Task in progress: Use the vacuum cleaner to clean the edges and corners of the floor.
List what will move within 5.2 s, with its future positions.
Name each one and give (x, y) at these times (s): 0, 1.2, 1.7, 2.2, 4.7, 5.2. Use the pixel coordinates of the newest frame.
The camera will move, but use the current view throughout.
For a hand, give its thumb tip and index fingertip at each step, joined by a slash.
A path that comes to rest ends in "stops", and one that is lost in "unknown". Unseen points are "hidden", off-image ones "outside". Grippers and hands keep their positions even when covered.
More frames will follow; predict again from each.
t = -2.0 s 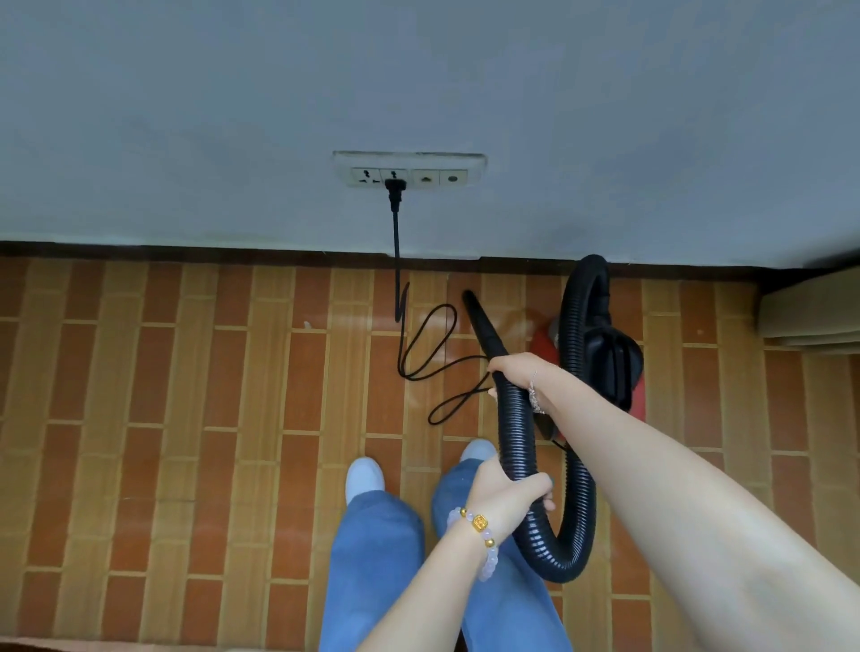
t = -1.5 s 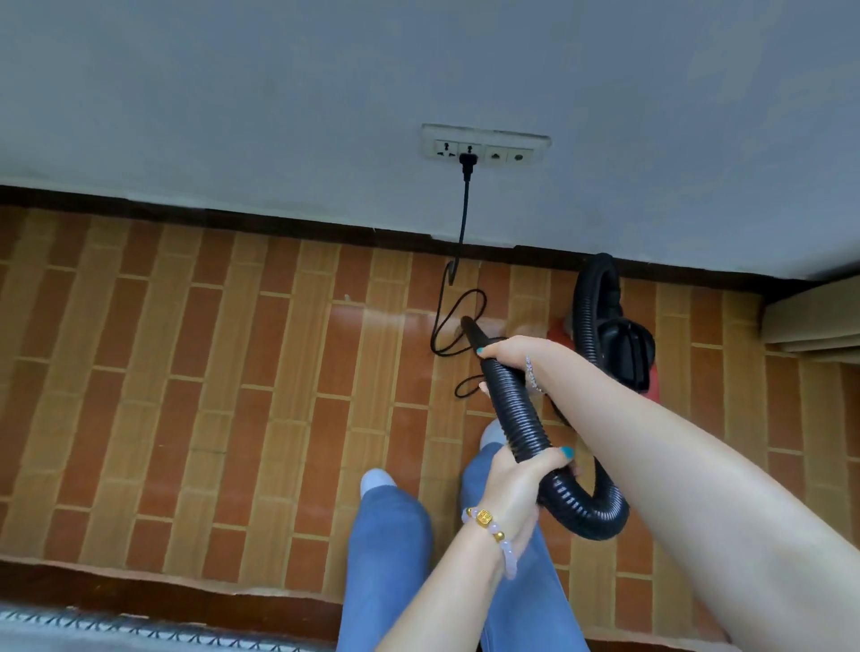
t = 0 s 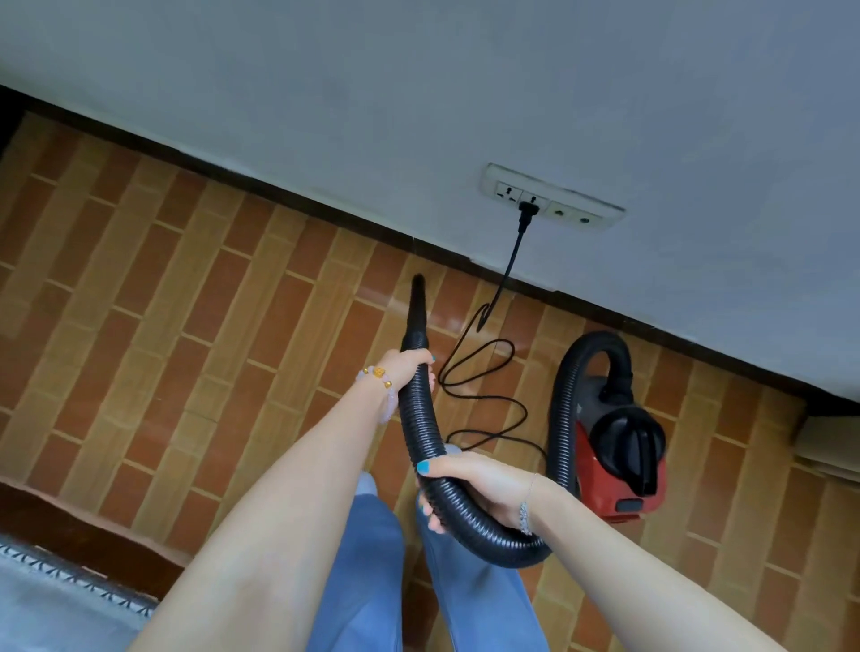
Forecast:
black ribbed vacuum hose with nozzle: (464, 518) (349, 444) (363, 444) (328, 425) (105, 260) (114, 263)
left hand: (436, 363)/(430, 369) (395, 334)/(390, 334) (410, 338)/(404, 339) (353, 313)/(345, 321) (115, 218)/(119, 231) unknown
right hand: (416, 473)/(421, 492) (333, 361)/(325, 380) (354, 358)/(339, 372) (291, 331)/(297, 346) (55, 248)/(76, 258) (93, 268)/(113, 282)

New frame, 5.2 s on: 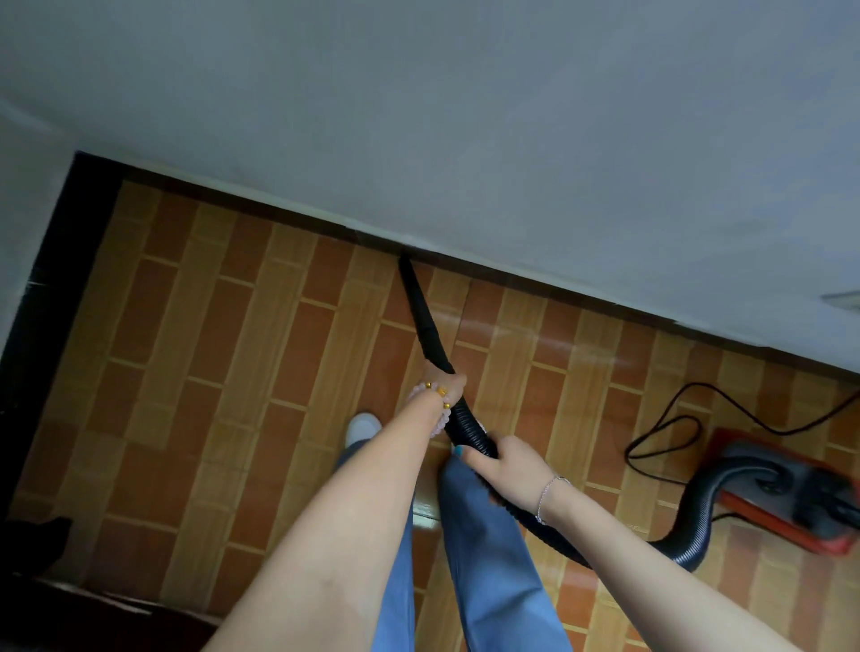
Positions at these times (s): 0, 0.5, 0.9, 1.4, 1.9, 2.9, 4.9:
black ribbed vacuum hose with nozzle: (473, 437) (547, 518) (509, 512) (412, 491) (312, 452) (278, 351) (251, 335)
right hand: (458, 449)/(477, 460) (508, 456)/(514, 486) (480, 357)/(471, 378) (338, 375)/(353, 377) (235, 357)/(252, 357) (196, 279)/(226, 288) (179, 266)/(186, 278)

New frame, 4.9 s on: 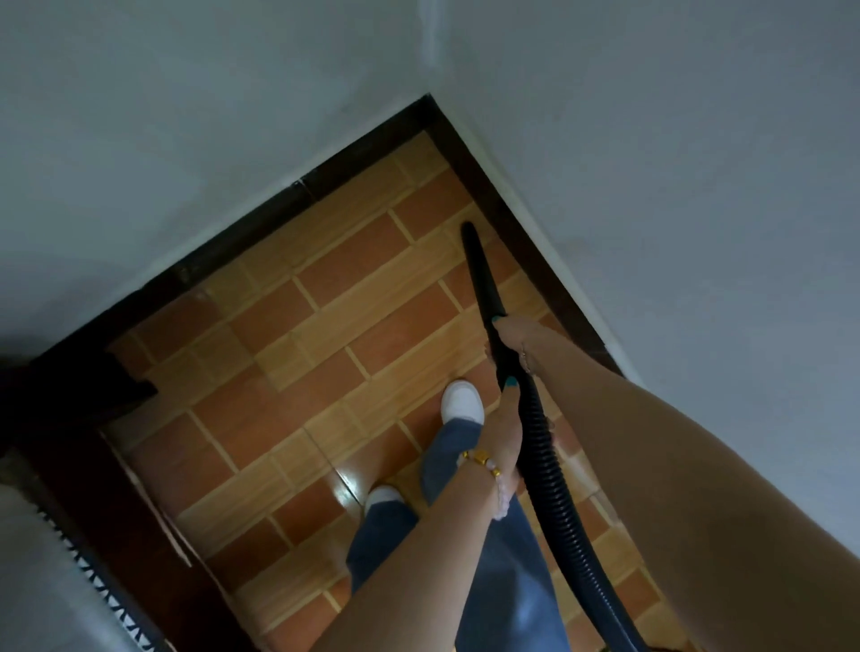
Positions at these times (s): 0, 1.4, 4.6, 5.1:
black ribbed vacuum hose with nozzle: (544, 477) (493, 335) (256, 629) outside
left hand: (511, 392)/(534, 410) (480, 253)/(489, 276) (228, 557)/(215, 574) (292, 547)/(290, 573)
right hand: (493, 325)/(487, 337) (432, 202)/(430, 215) (193, 437)/(203, 449) (355, 597)/(337, 608)

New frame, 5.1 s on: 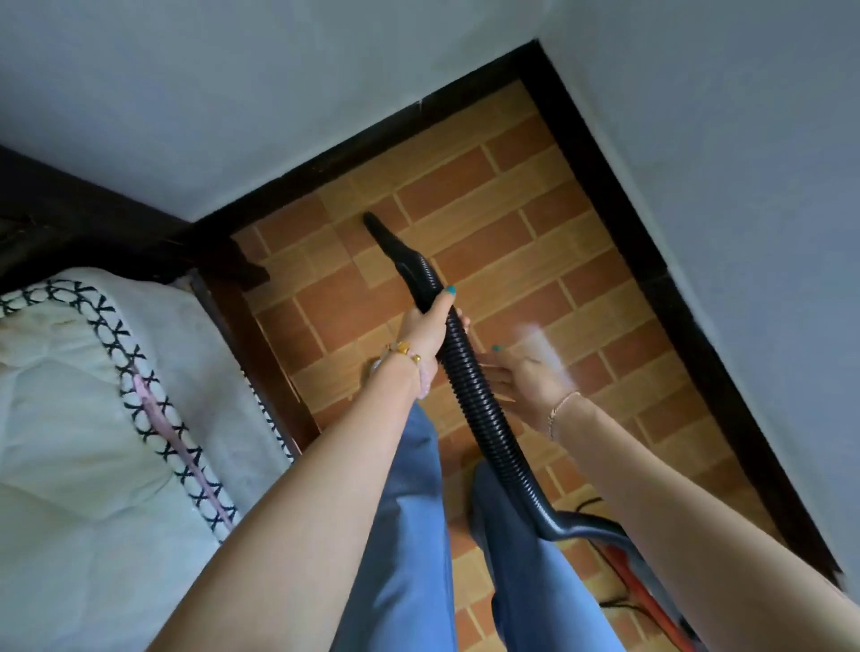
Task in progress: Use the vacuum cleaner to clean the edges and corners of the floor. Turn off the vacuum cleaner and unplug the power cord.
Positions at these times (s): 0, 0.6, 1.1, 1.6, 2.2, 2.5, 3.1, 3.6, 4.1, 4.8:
black ribbed vacuum hose with nozzle: (486, 417) (607, 523) (658, 621) outside outside outside outside outside outside outside
left hand: (455, 292)/(454, 307) (624, 398)/(600, 387) (752, 535)/(727, 506) outside/(815, 638) (786, 651)/(783, 642) (787, 650)/(786, 645) outside outside outside outside
right hand: (486, 352)/(470, 363) (626, 469)/(591, 517) (788, 597)/(747, 594) outside outside/(758, 648) outside outside outside outside outside

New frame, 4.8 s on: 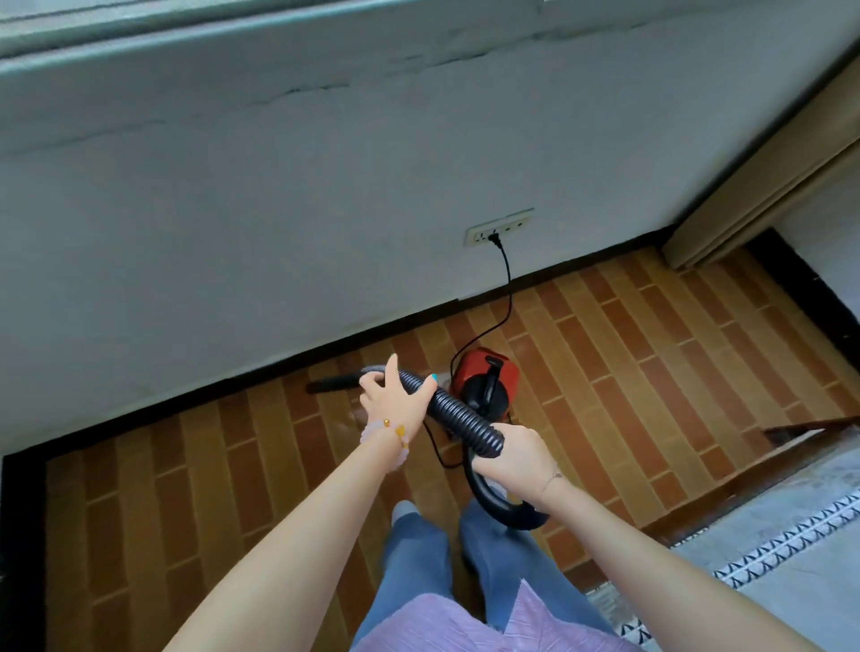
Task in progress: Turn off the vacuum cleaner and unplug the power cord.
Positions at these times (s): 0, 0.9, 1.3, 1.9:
black ribbed vacuum hose with nozzle: (464, 422) (627, 345) (716, 303) (794, 254)
left hand: (430, 377)/(393, 356) (569, 374)/(566, 349) (664, 350)/(671, 336) (749, 294)/(752, 279)
right hand: (481, 461)/(495, 460) (671, 364)/(695, 360) (753, 310)/(761, 303) (812, 270)/(821, 234)

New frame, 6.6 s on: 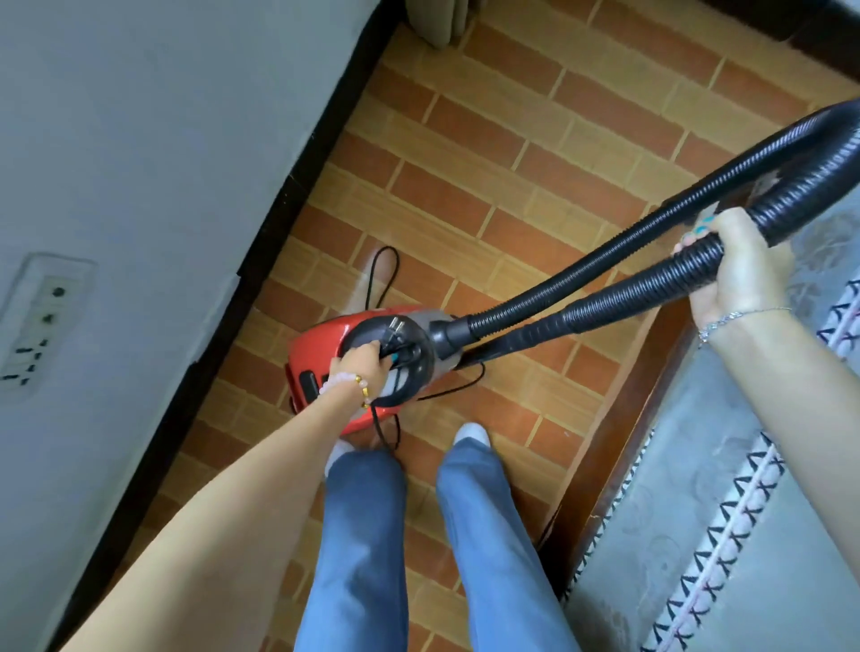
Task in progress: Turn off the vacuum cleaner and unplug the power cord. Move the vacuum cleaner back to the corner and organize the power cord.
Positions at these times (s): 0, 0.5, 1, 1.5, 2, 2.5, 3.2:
red canister vacuum cleaner: (376, 363) (466, 173) outside outside outside outside outside
black power cord with plug: (387, 433) (494, 322) (600, 8) outside outside outside outside
left hand: (386, 350)/(378, 359) (473, 129)/(452, 155) outside outside outside outside outside

